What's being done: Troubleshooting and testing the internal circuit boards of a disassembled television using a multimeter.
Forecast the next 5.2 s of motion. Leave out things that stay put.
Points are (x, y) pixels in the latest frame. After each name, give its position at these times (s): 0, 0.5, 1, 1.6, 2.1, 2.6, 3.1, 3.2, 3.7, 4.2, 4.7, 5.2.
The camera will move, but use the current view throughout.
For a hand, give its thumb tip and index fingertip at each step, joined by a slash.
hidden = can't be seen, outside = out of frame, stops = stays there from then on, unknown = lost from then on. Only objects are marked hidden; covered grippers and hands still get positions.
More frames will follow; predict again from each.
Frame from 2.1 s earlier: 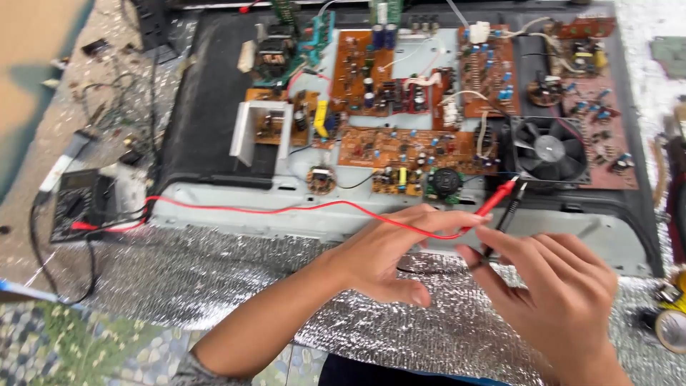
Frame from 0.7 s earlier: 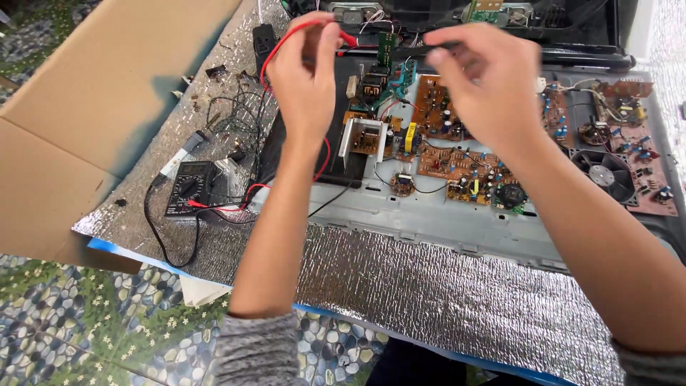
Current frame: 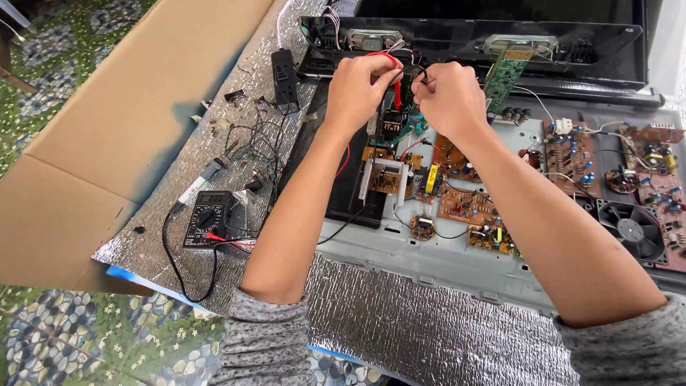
red multimeter probe: (398, 92) (397, 96) (413, 85) (453, 91) (452, 104) (454, 106) (450, 101) (451, 102) (458, 98) (451, 109) stops
black multimeter probe: (419, 81) (418, 80) (437, 65) (464, 99) (460, 106) (460, 107) (459, 107) (459, 107) (468, 104) (463, 115) (457, 108) (458, 109)
left hand: (402, 70)/(401, 75) (405, 81)/(400, 85) (416, 54)/(416, 57) (458, 98)/(457, 98) (453, 95)/(455, 97) (453, 99)/(457, 97) (453, 96)/(451, 95) (454, 97)/(453, 98) (465, 103)/(458, 102) (453, 109)/(450, 107) stops
right hand: (428, 88)/(416, 99) (422, 86)/(415, 96) (442, 70)/(440, 68) (481, 93)/(469, 95) (474, 104)/(464, 105) (471, 104)/(464, 106) (468, 109)/(461, 111) (466, 109)/(459, 112) (475, 110)/(469, 112) (476, 115)/(467, 113) (473, 102)/(464, 106) (473, 107)/(463, 105)

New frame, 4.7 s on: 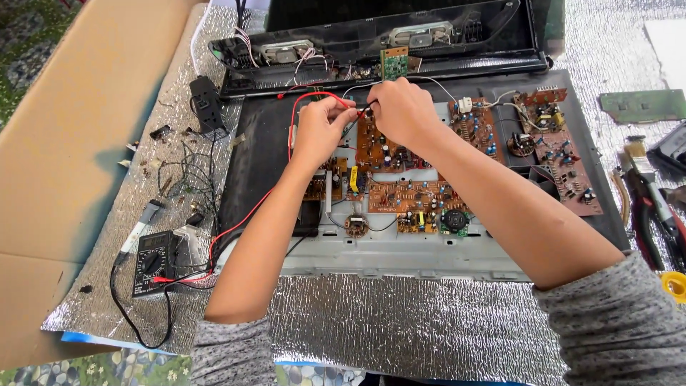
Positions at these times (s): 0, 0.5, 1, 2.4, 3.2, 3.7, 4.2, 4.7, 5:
red multimeter probe: (357, 109) (357, 113) (359, 112) (384, 122) stops
black multimeter probe: (367, 108) (368, 108) (371, 110) (392, 112) stops
left hand: (354, 113)/(356, 108) (355, 110)/(356, 110) (354, 107)/(357, 104) (378, 112)/(380, 113) stops
right hand: (378, 100)/(373, 104) (379, 105)/(373, 104) (381, 105)/(378, 107) (403, 106)/(408, 116) (403, 107)/(408, 113) stops

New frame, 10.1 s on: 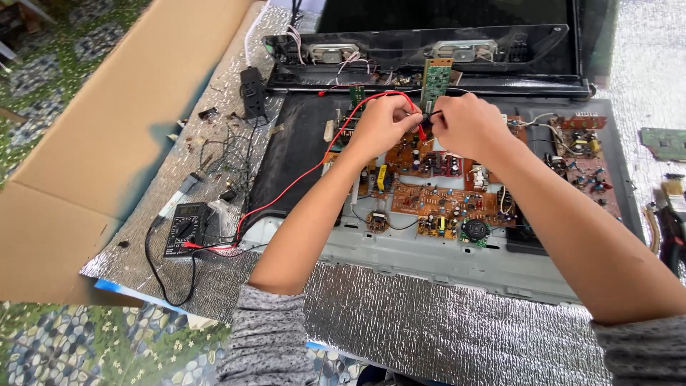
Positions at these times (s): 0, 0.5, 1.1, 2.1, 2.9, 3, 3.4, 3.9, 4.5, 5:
red multimeter probe: (421, 130) (398, 118) (389, 150) (402, 142) (414, 148) (439, 139) (474, 70) (488, 43) (488, 40) (499, 41)
black multimeter probe: (428, 122) (416, 125) (402, 151) (411, 142) (552, 204) (554, 202) (530, 167) (510, 166) (509, 169) (524, 155)
left hand: (416, 117)/(415, 117) (399, 100)/(399, 105) (388, 129)/(386, 137) (400, 129)/(401, 136) (385, 156)/(382, 146) (430, 140)/(427, 128) (458, 114)/(438, 78) (502, 102)/(469, 66) (514, 105)/(475, 63) (521, 107)/(487, 63)
right hand: (440, 120)/(442, 123) (419, 128)/(415, 126) (410, 143)/(406, 142) (426, 141)/(421, 135) (555, 204)/(554, 194) (549, 211)/(555, 199) (495, 239)/(500, 184) (489, 228)/(491, 181) (491, 229)/(491, 181) (501, 220)/(501, 173)

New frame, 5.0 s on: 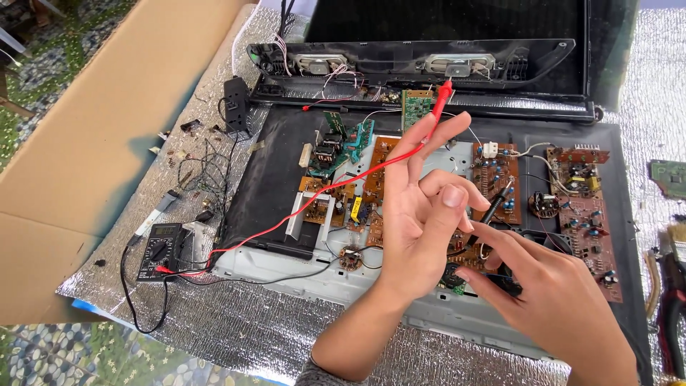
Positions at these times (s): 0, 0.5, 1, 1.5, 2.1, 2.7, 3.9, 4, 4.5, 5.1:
red multimeter probe: (441, 103) (456, 106) (477, 110) (498, 122) (500, 121) (501, 122) (502, 153) (514, 157) (517, 159) (527, 173)
black multimeter probe: (494, 206) (500, 205) (507, 203) (501, 206) (502, 208) (503, 208) (505, 188) (499, 188) (498, 189) (515, 221)
left hand: (458, 190)/(435, 121) (457, 194)/(419, 125) (473, 187)/(433, 123) (486, 198)/(453, 130) (494, 203)/(457, 128) (497, 203)/(460, 130) (514, 234)/(490, 147) (523, 241)/(501, 153) (525, 240)/(506, 153) (483, 241)/(503, 162)
right hand: (465, 277)/(469, 224) (451, 267)/(458, 230) (464, 267)/(469, 228) (460, 269)/(470, 231) (458, 270)/(468, 232) (463, 270)/(469, 233) (461, 284)/(473, 242) (466, 280)/(475, 252) (468, 281)/(475, 258) (538, 265)/(550, 263)

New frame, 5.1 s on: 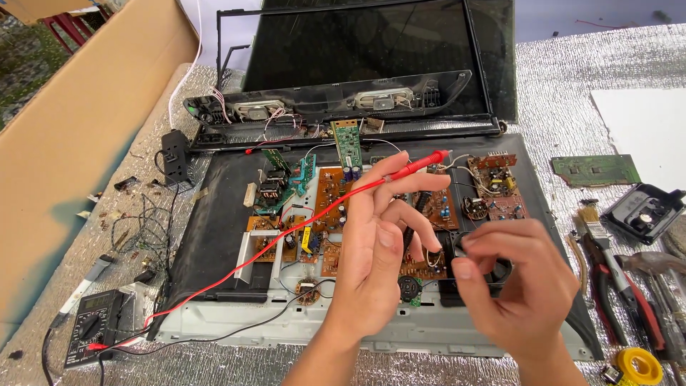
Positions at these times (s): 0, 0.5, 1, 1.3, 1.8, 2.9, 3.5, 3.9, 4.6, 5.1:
red multimeter probe: (418, 165) (435, 187) (445, 193) (442, 189) (446, 192) stops
left hand: (387, 228)/(405, 162) (401, 228)/(423, 182) (405, 228)/(429, 190) (407, 229)/(428, 190) (415, 230)/(432, 190) (410, 226)/(434, 192) (414, 226)/(434, 191) stops
right hand: (462, 254)/(472, 250) (467, 235)/(511, 221) (452, 233)/(499, 196) (453, 228)/(500, 183) (455, 230)/(497, 195) (495, 218)/(508, 185) (495, 219)/(507, 185) (496, 218)/(509, 185) (495, 219)/(500, 186) (494, 218)/(499, 186)

